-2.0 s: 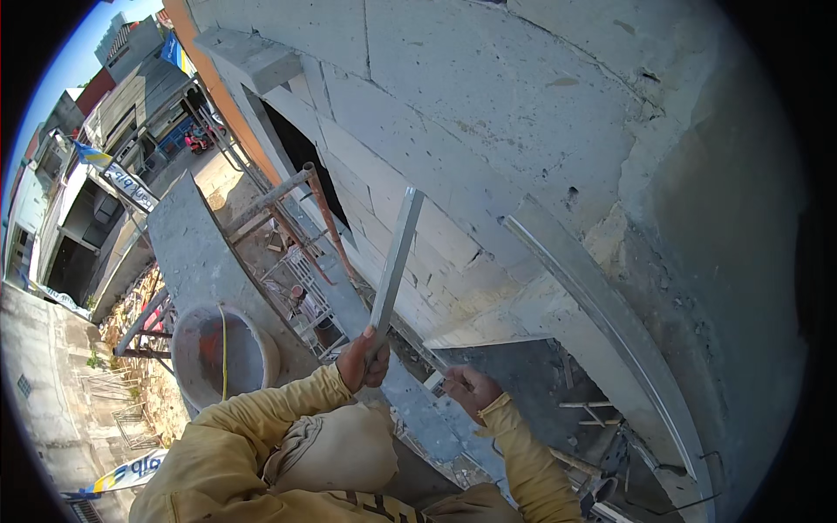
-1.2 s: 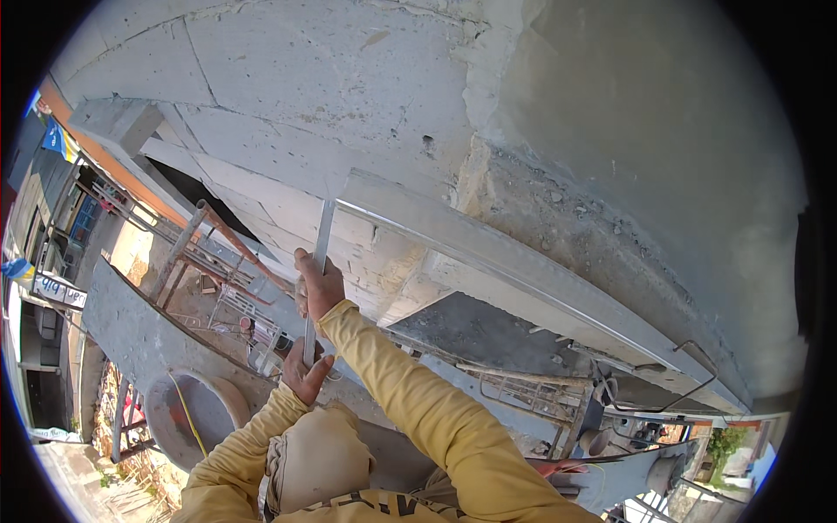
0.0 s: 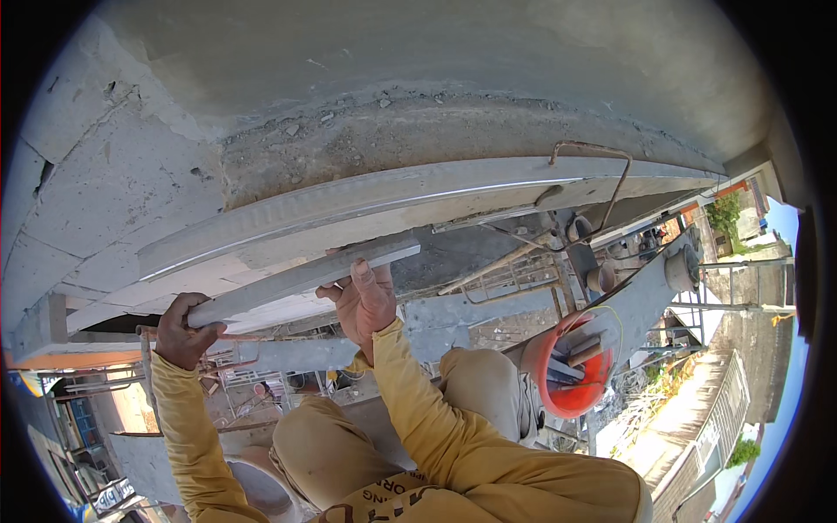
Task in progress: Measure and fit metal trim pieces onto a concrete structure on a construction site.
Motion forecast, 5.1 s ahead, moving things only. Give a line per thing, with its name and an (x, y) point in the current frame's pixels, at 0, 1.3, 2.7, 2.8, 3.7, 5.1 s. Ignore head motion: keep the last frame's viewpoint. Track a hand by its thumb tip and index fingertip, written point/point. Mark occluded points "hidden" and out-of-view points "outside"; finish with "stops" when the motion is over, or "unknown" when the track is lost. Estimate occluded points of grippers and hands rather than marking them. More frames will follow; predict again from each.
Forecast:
short square metal tube: (303, 280) (313, 257) (310, 256) stops
left hand: (221, 329)/(207, 302) (279, 291)/(288, 254) (321, 265)/(321, 245) (322, 260)/(324, 242) (320, 254)/(324, 251) (318, 253)/(313, 225)
right hand: (362, 262)/(355, 236) (375, 240)/(361, 229) (425, 238)/(405, 237) (422, 240)/(404, 237) (426, 241)/(416, 236) (430, 241)/(420, 237)

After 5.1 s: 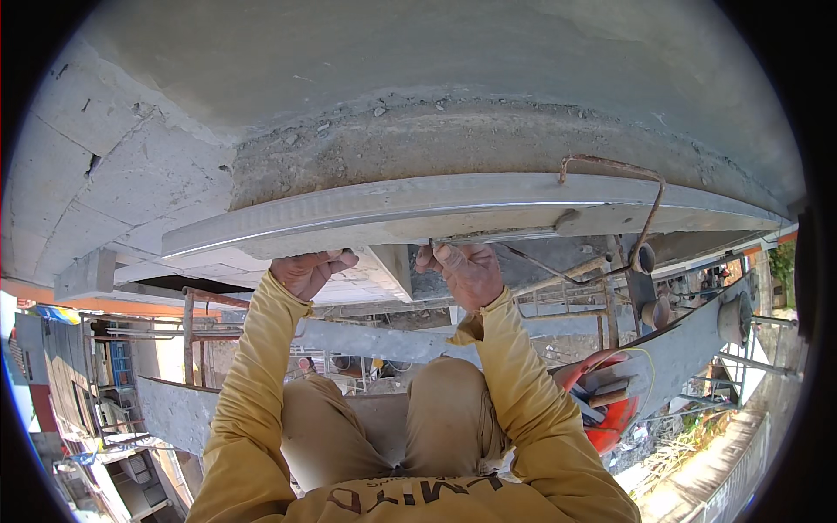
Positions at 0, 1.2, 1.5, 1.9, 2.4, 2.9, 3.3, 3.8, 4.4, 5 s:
short square metal tube: (319, 250) (318, 254) (319, 254) (321, 253) (315, 252) (318, 256) (319, 254) (322, 252) (330, 250) (305, 266)
left hand: (334, 250)/(334, 223) (348, 261)/(355, 242) (347, 263)/(355, 244) (348, 261)/(357, 246) (351, 255)/(366, 228) (371, 249)/(388, 225) (375, 250)/(386, 225) (371, 253)/(382, 219) (373, 248)/(385, 217) (356, 274)/(367, 243)
right hand: (443, 253)/(435, 248) (441, 249)/(427, 249) (441, 249)/(425, 256) (440, 247)/(425, 254) (448, 254)/(440, 235) (442, 249)/(427, 235) (444, 248)/(424, 237) (445, 249)/(427, 236) (446, 252)/(427, 236) (407, 274)/(399, 262)

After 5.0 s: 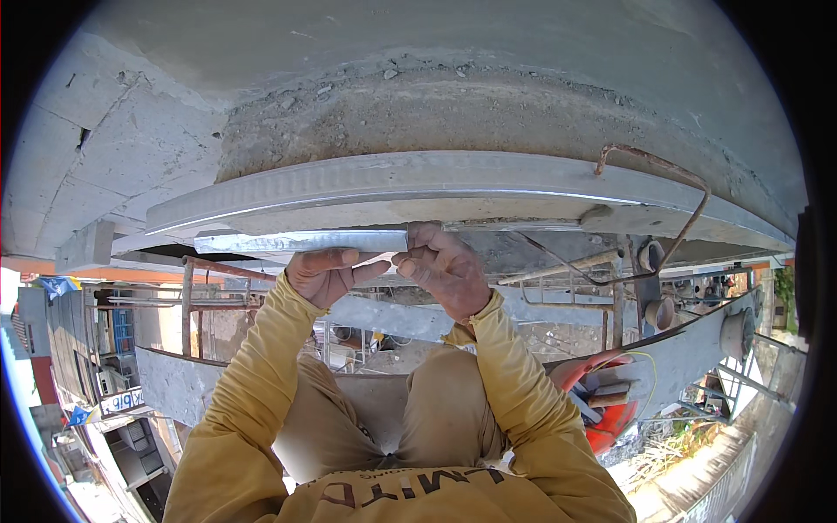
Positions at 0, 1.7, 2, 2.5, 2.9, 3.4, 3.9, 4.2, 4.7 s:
short square metal tube: (301, 242) (318, 255) (367, 304) (417, 323) (363, 279) (159, 278) (131, 283) (128, 291) (129, 291)
left hand: (356, 254)/(370, 219) (408, 256)/(407, 227) (401, 293)/(409, 255) (435, 273)/(432, 252) (372, 259)/(380, 257) (167, 262)/(177, 255) (158, 254)/(153, 244) (156, 253)/(151, 247) (162, 247)/(159, 244)
right hand: (412, 257)/(404, 242) (443, 237)/(439, 236) (452, 234)/(442, 237) (462, 229)/(458, 225) (423, 274)/(423, 249) (210, 285)/(188, 248) (197, 220)/(187, 191) (196, 221)/(187, 195) (187, 224)/(193, 193)

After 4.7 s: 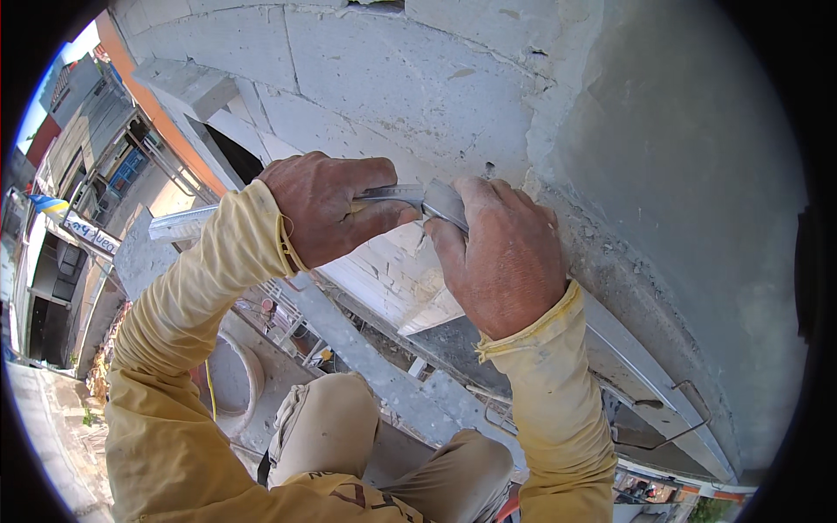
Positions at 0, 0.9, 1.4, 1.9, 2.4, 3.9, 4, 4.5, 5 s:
short square metal tube: (296, 207) (297, 201) (302, 194) (304, 187) (302, 190) (339, 212) (338, 220) (348, 261) (392, 296)
left hand: (410, 222)/(373, 199) (413, 219)/(373, 195) (412, 219)/(370, 200) (414, 218)/(369, 196) (411, 219)/(366, 199) (369, 256)/(356, 216) (371, 259)/(354, 225) (374, 282)/(372, 258) (404, 320)/(412, 292)

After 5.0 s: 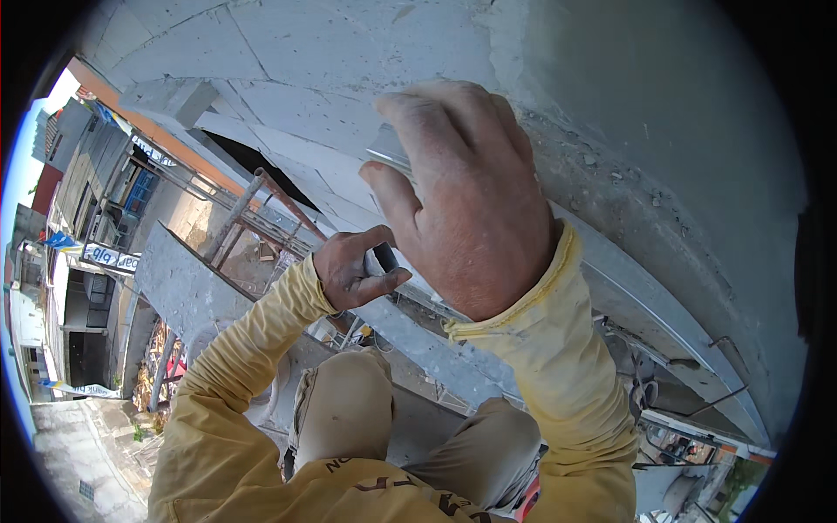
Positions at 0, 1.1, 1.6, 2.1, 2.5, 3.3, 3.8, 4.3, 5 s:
short square metal tube: (379, 260) (546, 301) (524, 302) (509, 292) (519, 292) (525, 293) (527, 290) (524, 290) (516, 280)
left hand: (395, 285)/(401, 253) (569, 330)/(575, 295) (569, 326)/(574, 291) (560, 320)/(556, 280) (557, 321)/(556, 281) (544, 320)/(531, 275) (544, 316)/(544, 264) (549, 317)/(536, 269) (547, 314)/(547, 265)
right hand: (384, 176)/(400, 134) (567, 339)/(562, 323) (591, 325)/(584, 301) (572, 314)/(558, 303) (570, 317)/(566, 300) (563, 323)/(564, 303) (567, 325)/(570, 302) (566, 321)/(566, 302) (554, 319)/(561, 309)

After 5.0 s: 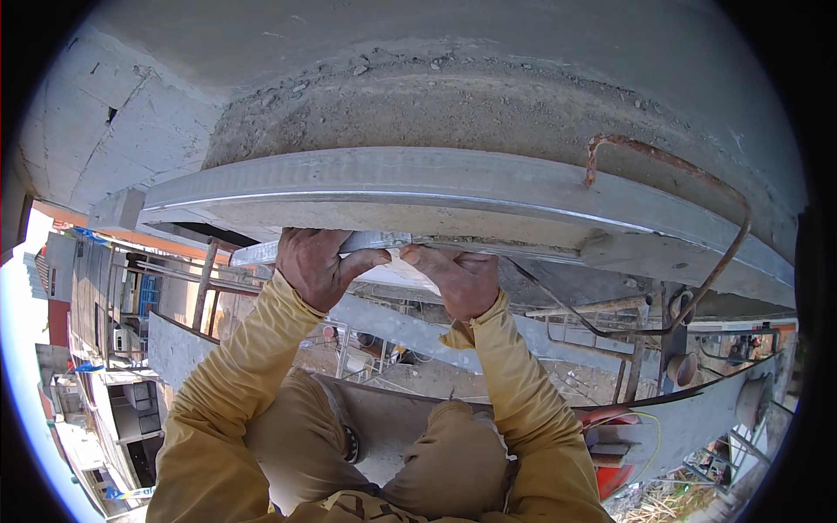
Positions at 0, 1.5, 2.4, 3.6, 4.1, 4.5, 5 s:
short square metal tube: (322, 243) (299, 235) (296, 236) (296, 235) (297, 233) (296, 236) (290, 232)
left hand: (386, 264)/(365, 214) (253, 219)/(289, 177) (256, 223)/(287, 180) (250, 222)/(284, 177) (247, 222)/(284, 172) (245, 232)/(277, 181) (243, 226)/(275, 172)
right hand: (410, 267)/(400, 252) (460, 248)/(440, 224) (444, 251)/(437, 225) (431, 250)/(428, 218) (426, 248)/(427, 218) (425, 247)/(427, 217) (428, 246)/(422, 231)

